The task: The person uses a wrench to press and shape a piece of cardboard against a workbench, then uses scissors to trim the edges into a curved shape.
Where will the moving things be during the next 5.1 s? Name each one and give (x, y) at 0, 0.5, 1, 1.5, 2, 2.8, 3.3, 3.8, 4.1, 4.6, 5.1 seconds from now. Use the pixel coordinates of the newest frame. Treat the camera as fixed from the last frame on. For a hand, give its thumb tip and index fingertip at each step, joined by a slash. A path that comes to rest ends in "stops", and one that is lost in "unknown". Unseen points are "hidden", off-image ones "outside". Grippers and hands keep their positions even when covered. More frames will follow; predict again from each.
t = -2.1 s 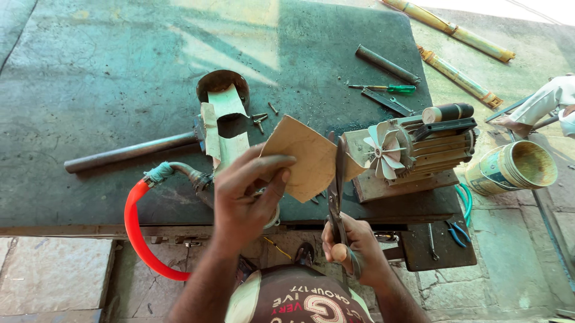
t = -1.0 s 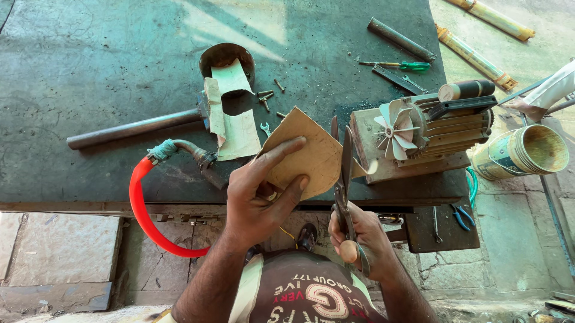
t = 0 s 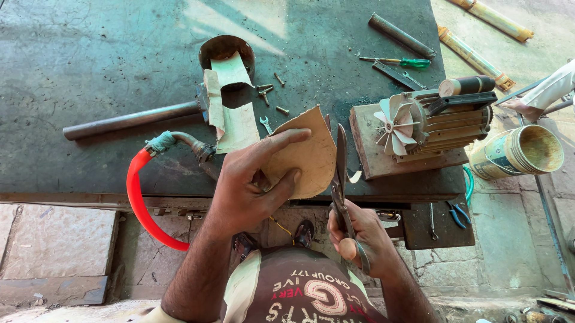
left hand: (296, 175)/(303, 131) (288, 173)/(303, 133) (309, 175)/(289, 121) (298, 174)/(292, 115) (294, 174)/(301, 117) (291, 171)/(302, 124) (312, 181)/(303, 143) (302, 178)/(303, 140) (292, 175)/(302, 134) (298, 171)/(292, 148) (312, 180)/(297, 134)
right hand: (329, 246)/(336, 229) (336, 251)/(340, 235) (339, 252)/(329, 232) (342, 253)/(338, 234) (335, 250)/(336, 234) (334, 255)/(337, 235) (335, 253)/(332, 232) (335, 255)/(338, 235) (336, 254)/(341, 234) (336, 251)/(335, 235) (338, 246)/(331, 230)

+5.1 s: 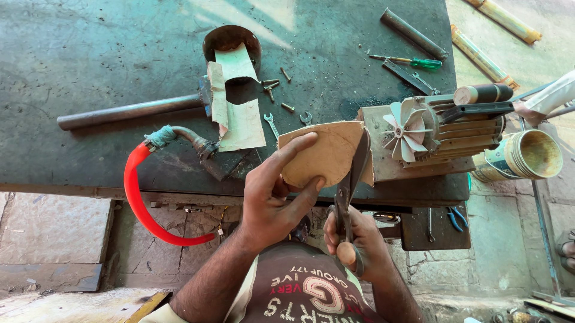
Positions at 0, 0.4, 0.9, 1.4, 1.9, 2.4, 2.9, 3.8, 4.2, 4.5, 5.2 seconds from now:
left hand: (319, 183)/(308, 135) (317, 181)/(305, 130) (308, 179)/(298, 126) (302, 177)/(300, 119) (305, 182)/(309, 123) (295, 174)/(306, 120) (293, 171)/(308, 125) (310, 162)/(316, 123) (331, 172)/(334, 133) (325, 175)/(341, 134) (321, 181)/(342, 137)
right hand: (341, 252)/(332, 233) (337, 249)/(334, 231) (342, 251)/(338, 232) (338, 252)/(340, 231) (341, 250)/(340, 226) (339, 248)/(343, 227) (328, 239)/(337, 227) (342, 251)/(339, 232) (323, 244)/(333, 233) (330, 249)/(334, 230) (327, 241)/(340, 234)

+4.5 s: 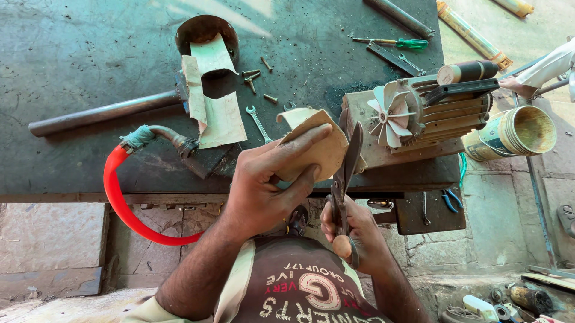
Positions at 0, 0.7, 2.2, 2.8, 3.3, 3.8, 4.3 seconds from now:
brown cardboard piece: (313, 148) (313, 152) (305, 151) (305, 153) (301, 151) (296, 150) (287, 149)
left hand: (312, 170)/(325, 126) (309, 176)/(327, 129) (299, 167)/(315, 124) (298, 172)/(315, 126) (293, 172)/(314, 123) (286, 168)/(313, 123) (279, 167)/(304, 120)
right hand: (323, 243)/(327, 223) (320, 235)/(333, 226) (321, 237)/(329, 225) (320, 235)/(329, 226) (334, 244)/(333, 226) (332, 249)/(336, 226) (326, 247)/(332, 230)

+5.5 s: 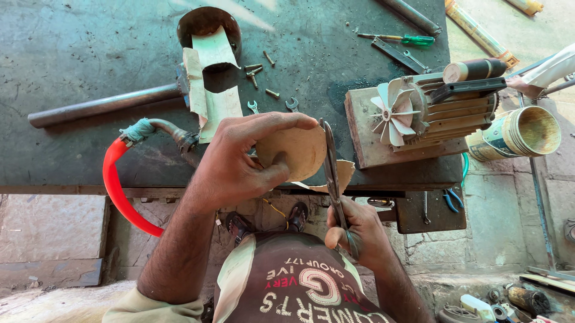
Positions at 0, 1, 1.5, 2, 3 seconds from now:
brown cardboard piece: (291, 150) (284, 146) (297, 149) (274, 196) (345, 217)
large metal scissors: (334, 188) (338, 185) (372, 171) (361, 181) (426, 195)
left hand: (280, 165)/(310, 119) (273, 160)/(300, 118) (286, 155)/(292, 116) (269, 190)/(275, 176) (330, 220)/(329, 191)
right hand: (328, 241)/(334, 223) (327, 226)/(333, 224) (360, 224)/(351, 208) (302, 213)/(312, 200) (345, 219)/(367, 210)

